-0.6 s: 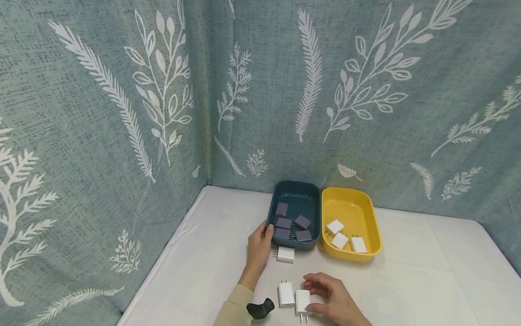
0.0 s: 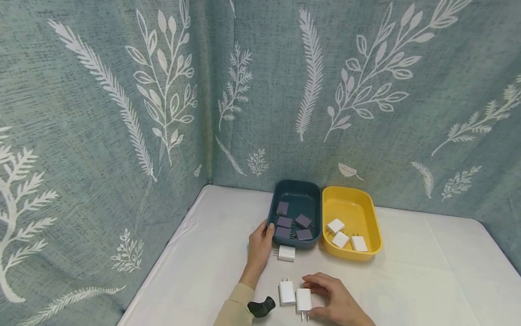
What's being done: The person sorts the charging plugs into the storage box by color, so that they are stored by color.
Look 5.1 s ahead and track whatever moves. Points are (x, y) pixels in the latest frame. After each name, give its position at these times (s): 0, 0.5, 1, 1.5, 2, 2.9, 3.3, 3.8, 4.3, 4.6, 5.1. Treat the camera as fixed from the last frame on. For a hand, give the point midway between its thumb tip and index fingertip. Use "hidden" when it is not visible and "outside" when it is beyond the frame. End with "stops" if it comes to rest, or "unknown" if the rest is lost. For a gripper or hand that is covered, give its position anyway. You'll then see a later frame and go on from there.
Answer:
white charging plug: (304, 300) (304, 300) (305, 297) (306, 293) (309, 286) (309, 282) (310, 282) (312, 277) (316, 270) (320, 263) (323, 258)
right hand: (291, 289) (293, 288) (295, 286) (296, 282) (300, 277) (301, 274) (302, 273) (305, 269) (309, 263) (313, 258) (315, 251)

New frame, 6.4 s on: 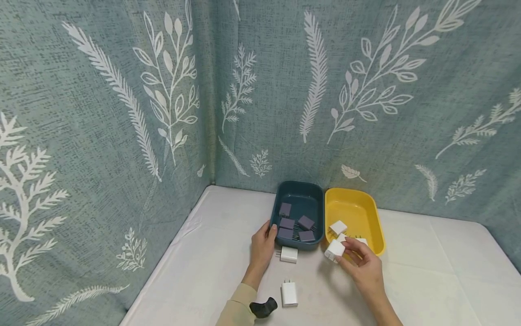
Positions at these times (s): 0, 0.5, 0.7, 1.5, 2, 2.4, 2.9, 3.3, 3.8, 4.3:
white charging plug: (335, 251) (338, 248) (338, 248) (343, 243) (344, 239) (345, 237) (348, 233) (350, 230) (353, 227) (357, 223)
right hand: (328, 245) (331, 243) (330, 243) (335, 239) (335, 236) (337, 233) (339, 229) (341, 227) (344, 223) (348, 219)

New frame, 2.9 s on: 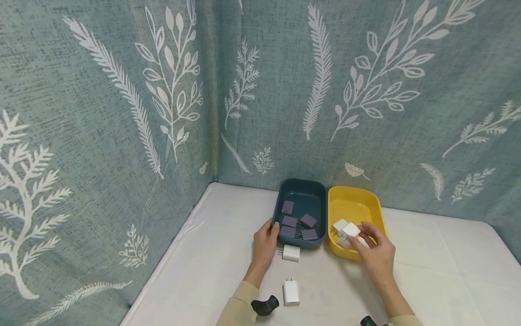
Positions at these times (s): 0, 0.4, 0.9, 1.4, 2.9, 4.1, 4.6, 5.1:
white charging plug: (351, 232) (353, 229) (356, 226) (360, 221) (356, 228) stops
right hand: (342, 228) (344, 225) (347, 222) (351, 218) (357, 209) (356, 214) (356, 216) (353, 218)

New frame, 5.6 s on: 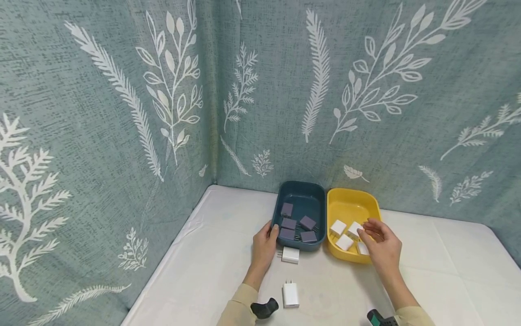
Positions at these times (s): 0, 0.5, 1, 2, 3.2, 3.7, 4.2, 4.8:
right hand: (349, 222) (344, 227) (340, 230) (327, 239) (310, 253) (306, 258) (298, 263) (288, 274)

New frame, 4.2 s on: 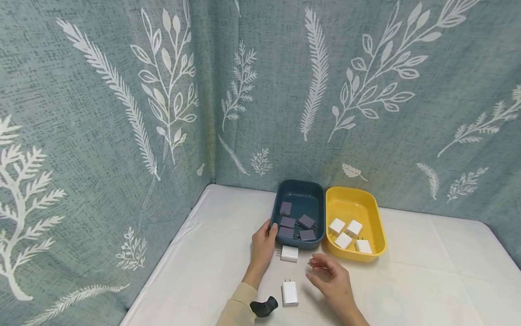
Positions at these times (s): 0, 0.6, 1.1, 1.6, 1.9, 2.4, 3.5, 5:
white charging plug: (289, 293) (289, 293) (289, 293) (289, 293) (289, 293) (290, 292) (293, 283) (309, 266)
right hand: (297, 262) (287, 273) (282, 279) (282, 284) (282, 285) (283, 284) (288, 276) (303, 261)

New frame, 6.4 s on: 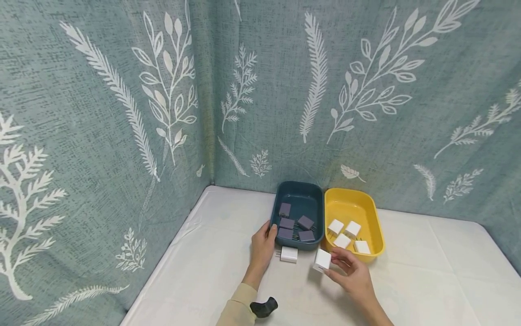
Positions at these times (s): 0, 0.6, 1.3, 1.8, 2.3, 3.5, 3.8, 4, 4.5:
white charging plug: (322, 261) (329, 257) (334, 253) (340, 248) (347, 245) (357, 239) (359, 239) (361, 238) (367, 234)
right hand: (316, 257) (323, 253) (327, 250) (333, 247) (339, 245) (349, 239) (351, 238) (353, 237) (359, 233)

